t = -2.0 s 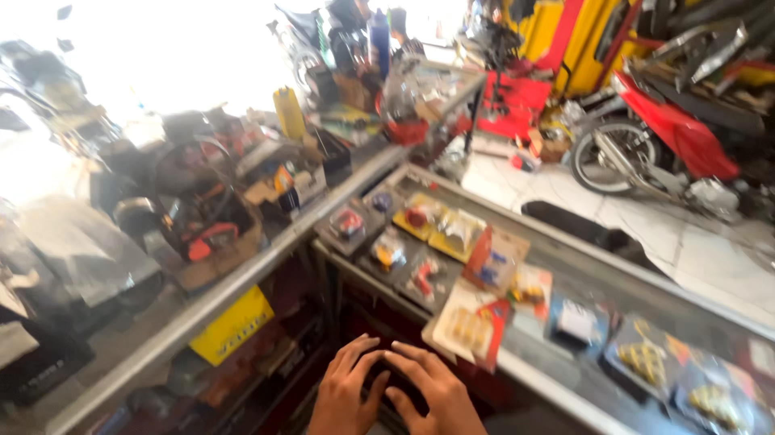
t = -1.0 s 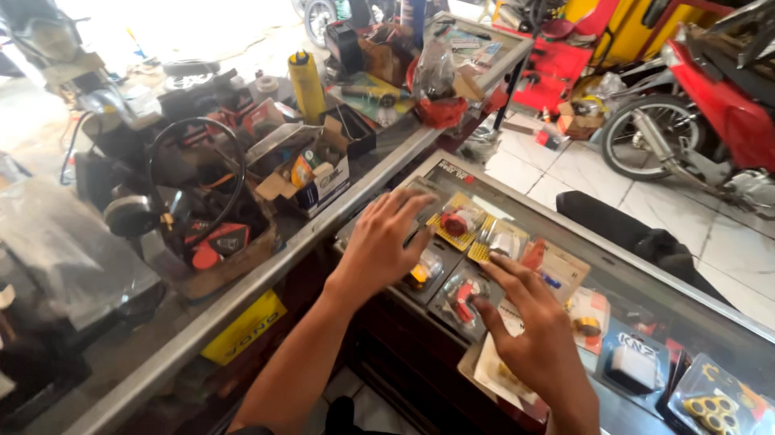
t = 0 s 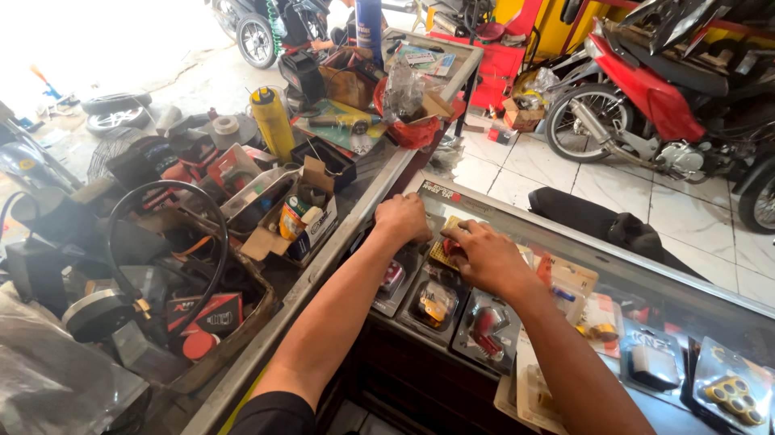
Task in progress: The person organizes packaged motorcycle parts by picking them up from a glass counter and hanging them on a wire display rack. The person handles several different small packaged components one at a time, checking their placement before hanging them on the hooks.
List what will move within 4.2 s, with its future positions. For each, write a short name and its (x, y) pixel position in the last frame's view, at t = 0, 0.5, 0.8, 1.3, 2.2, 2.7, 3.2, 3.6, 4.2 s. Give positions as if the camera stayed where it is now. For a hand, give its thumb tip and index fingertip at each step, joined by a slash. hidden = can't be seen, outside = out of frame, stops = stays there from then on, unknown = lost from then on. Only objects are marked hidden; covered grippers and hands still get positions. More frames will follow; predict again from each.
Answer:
dark MBX blister pack with blue part: (425, 226) (426, 220) (424, 215) (425, 204) (433, 194) (453, 181) (504, 262) (564, 407) outside
left hand: (425, 237)/(407, 202) (423, 230)/(401, 189) (423, 225)/(401, 181) (431, 218)/(401, 172) (440, 209)/(407, 165) (468, 198)/(423, 145) (524, 272)/(470, 212) (552, 376)/(554, 357) outside
right hand: (457, 261)/(445, 232) (457, 261)/(445, 231) (457, 264)/(447, 231) (453, 263)/(444, 232) (447, 259)/(447, 228) (453, 233)/(474, 194) (498, 300)/(530, 263) outside/(607, 415) outside

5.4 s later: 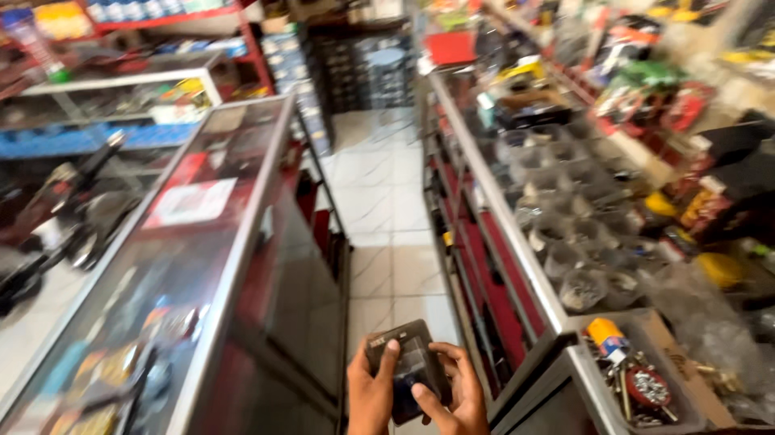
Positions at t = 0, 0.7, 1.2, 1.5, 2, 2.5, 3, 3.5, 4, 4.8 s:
dark MBX blister pack with blue part: (408, 369) (443, 239) (453, 181) (467, 155) (461, 134) (441, 100) (449, 83) (478, 42) (502, 4) outside
left hand: (393, 343)/(395, 338) (440, 215)/(438, 221) (450, 163)/(451, 169) (466, 137)/(466, 142) (459, 118)/(461, 123) (445, 89)/(444, 94) (453, 70)/(452, 74) (480, 26)/(482, 27) outside outside
right hand: (419, 385)/(431, 347) (445, 252)/(465, 233) (453, 191)/(472, 175) (467, 168)/(487, 154) (462, 145)/(479, 135) (450, 88)/(453, 88) (458, 75)/(458, 78) (490, 36)/(491, 39) outside outside

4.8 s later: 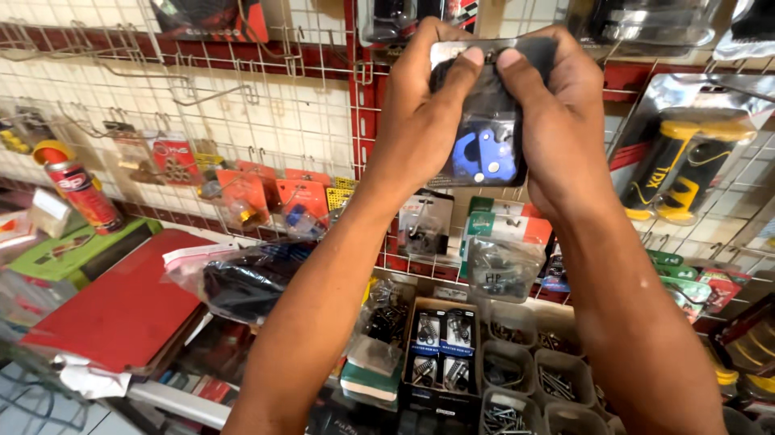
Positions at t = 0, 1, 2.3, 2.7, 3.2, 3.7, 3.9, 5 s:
dark MBX blister pack with blue part: (482, 115) (469, 113) (473, 99) (473, 97) (471, 99) (472, 100) (473, 103) (477, 98)
left hand: (476, 53)/(469, 51) (467, 74)/(468, 86) (428, 58)/(427, 65) (425, 61)/(427, 68) (428, 59)/(428, 75) (438, 61)/(439, 75) (444, 65)/(443, 72) (466, 134)/(494, 89)
right hand: (506, 53)/(512, 63) (487, 72)/(497, 68) (456, 135)/(484, 66) (455, 135)/(485, 60) (456, 143)/(481, 70) (457, 140)/(482, 70) (460, 142)/(481, 70) (535, 132)/(523, 94)

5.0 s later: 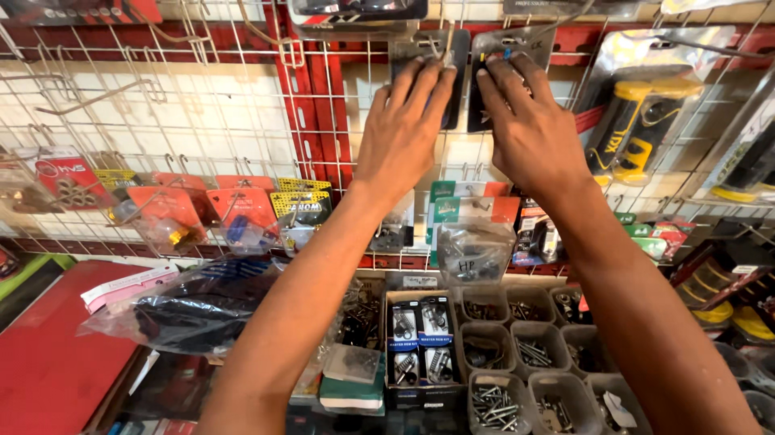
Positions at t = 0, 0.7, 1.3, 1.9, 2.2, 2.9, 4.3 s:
left hand: (422, 122)/(449, 67) (419, 129)/(447, 68) (410, 161)/(438, 89) (403, 303)/(406, 237) (389, 387)/(372, 321) outside unknown
right hand: (498, 113)/(483, 71) (488, 118)/(477, 74) (465, 175)/(457, 121) (424, 304)/(414, 252) (398, 384)/(383, 334) outside outside

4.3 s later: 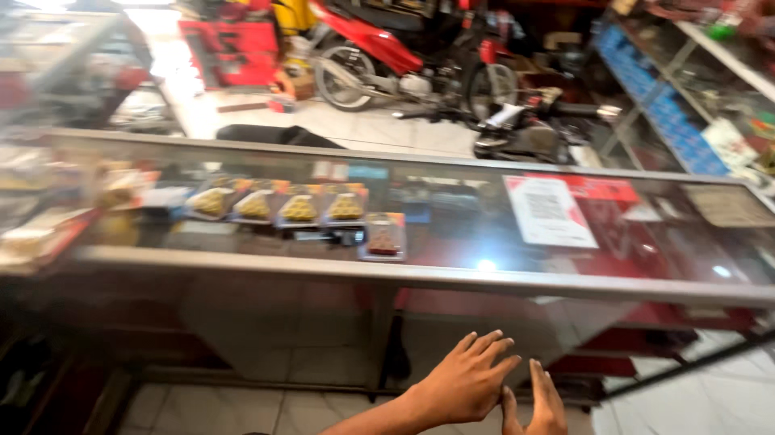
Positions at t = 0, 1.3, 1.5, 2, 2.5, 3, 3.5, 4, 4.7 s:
left hand: (499, 394)/(515, 358) (198, 415)/(182, 374) outside/(106, 402) (59, 418)/(23, 395) outside outside outside (7, 195)/(4, 192) (11, 208)/(6, 196)
right hand: (507, 390)/(536, 361) (219, 391)/(218, 344) (142, 424)/(137, 374) (59, 422)/(32, 380) (0, 300)/outside outside outside outside outside/(2, 179)

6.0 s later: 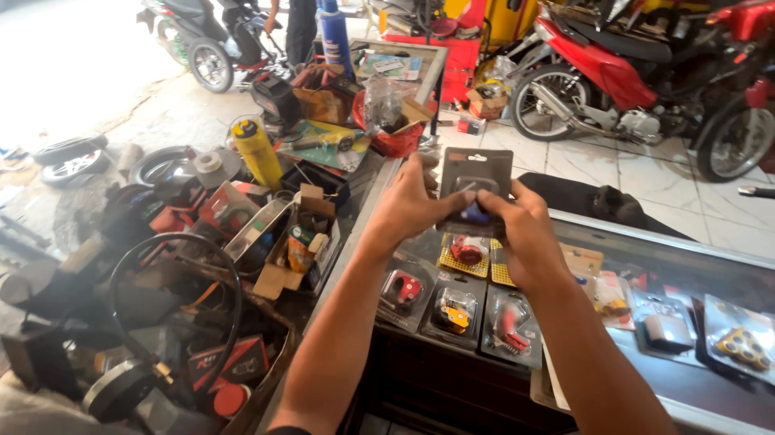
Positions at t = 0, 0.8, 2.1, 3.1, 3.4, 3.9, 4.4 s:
dark MBX blister pack with blue part: (473, 192) (647, 401) outside outside outside hidden hidden
left hand: (471, 199)/(428, 170) (641, 408)/(628, 386) outside outside unknown
right hand: (484, 194)/(483, 177) (660, 424)/(670, 388) outside outside unknown

